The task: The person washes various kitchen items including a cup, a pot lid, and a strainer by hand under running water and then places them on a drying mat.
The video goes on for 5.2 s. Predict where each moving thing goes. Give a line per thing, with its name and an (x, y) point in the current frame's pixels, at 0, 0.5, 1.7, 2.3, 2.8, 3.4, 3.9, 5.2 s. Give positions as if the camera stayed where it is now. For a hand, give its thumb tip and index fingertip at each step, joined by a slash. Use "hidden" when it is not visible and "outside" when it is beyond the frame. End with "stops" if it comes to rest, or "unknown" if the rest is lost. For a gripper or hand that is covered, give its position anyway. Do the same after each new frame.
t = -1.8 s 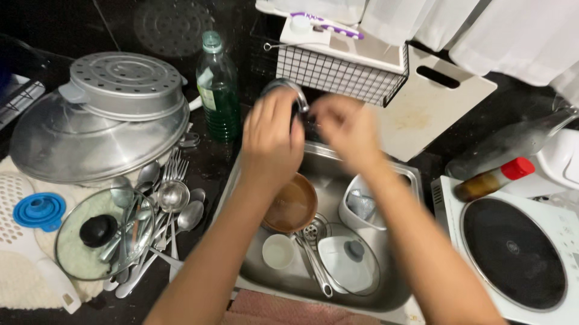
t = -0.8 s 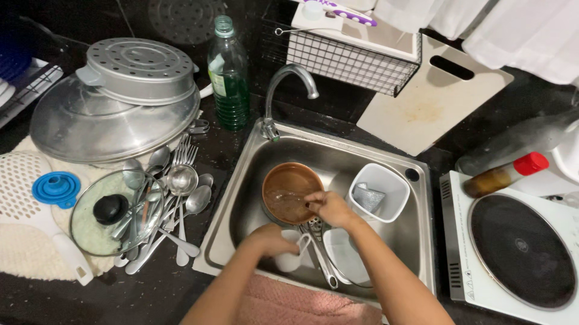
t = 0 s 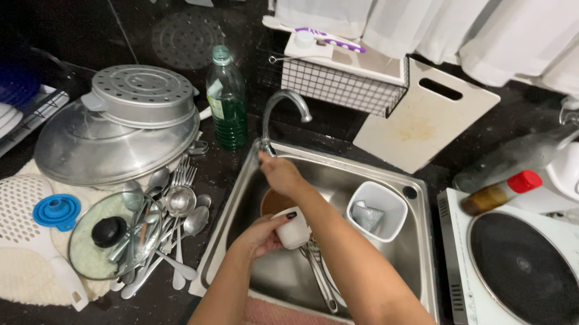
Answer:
small white cup: (292, 227) (302, 163) (289, 168) (303, 181) (298, 159) (287, 155) (286, 157) (297, 166)
left hand: (288, 216)/(295, 217) (293, 151)/(303, 153) (287, 156)/(297, 161) (270, 156)/(266, 156) (293, 154)/(274, 146) (277, 147)/(294, 158) (269, 142)/(285, 147) (288, 146)/(289, 155)
right hand: (262, 166)/(259, 152) (307, 160)/(303, 161) (297, 190)/(293, 176) (318, 158)/(312, 175) (313, 143)/(304, 156) (297, 141)/(295, 152) (288, 177)/(287, 168) (302, 150)/(293, 153)

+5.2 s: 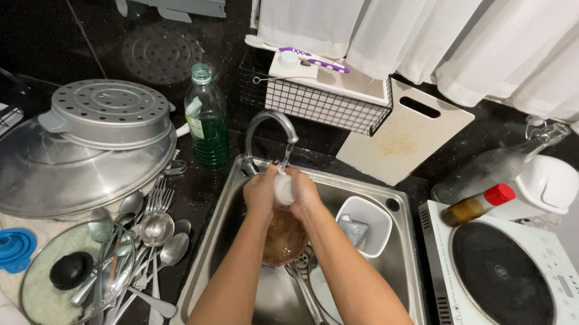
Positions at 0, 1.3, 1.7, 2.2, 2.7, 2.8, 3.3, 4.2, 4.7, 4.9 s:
small white cup: (283, 188) (273, 178) (273, 181) (282, 177) (278, 172) (280, 174) (280, 184) (293, 283) outside outside
chrome tap handle: (250, 168) (250, 168) (250, 168) (250, 168) (250, 168) (250, 168) (244, 169) (250, 181) hidden hidden
left hand: (273, 167)/(274, 175) (258, 160)/(274, 166) (260, 161)/(276, 170) (269, 172)/(271, 173) (255, 184)/(245, 159) (246, 186)/(225, 173) (245, 166)/(251, 162) (311, 241)/(314, 259) outside outside
right hand: (287, 170)/(278, 173) (273, 200)/(272, 183) (270, 205)/(262, 194) (289, 172)/(278, 182) (271, 186)/(286, 151) (270, 194)/(285, 152) (281, 185)/(285, 165) (289, 307)/(307, 308) outside outside

